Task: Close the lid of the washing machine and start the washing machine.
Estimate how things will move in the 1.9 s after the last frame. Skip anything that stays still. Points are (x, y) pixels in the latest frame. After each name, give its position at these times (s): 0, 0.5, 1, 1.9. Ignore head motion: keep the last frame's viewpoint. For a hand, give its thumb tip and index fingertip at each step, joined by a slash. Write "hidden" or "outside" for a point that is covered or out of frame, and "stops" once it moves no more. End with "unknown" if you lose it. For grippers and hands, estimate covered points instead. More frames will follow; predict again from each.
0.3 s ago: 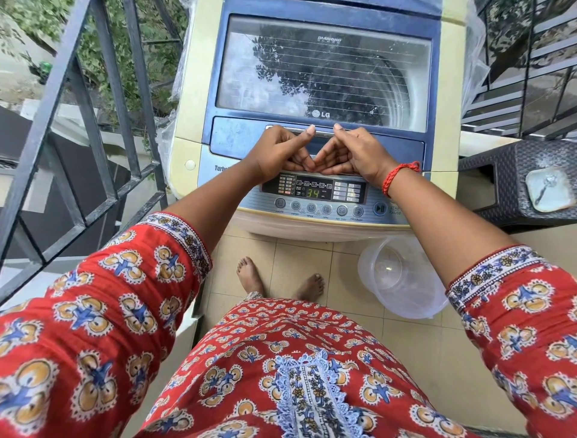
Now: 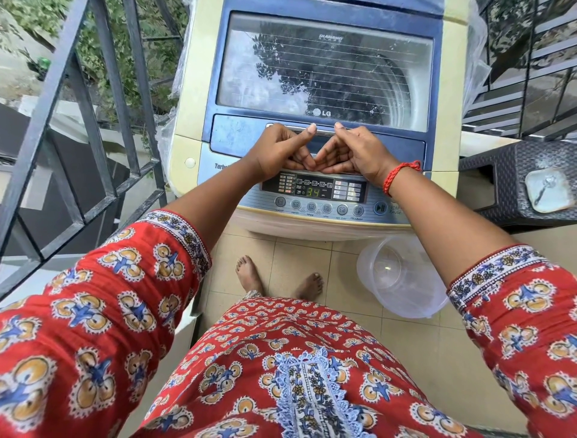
left hand: (316, 127)/(315, 164) (314, 127)/(314, 163) (315, 128)/(314, 164) (331, 129)/(310, 160)

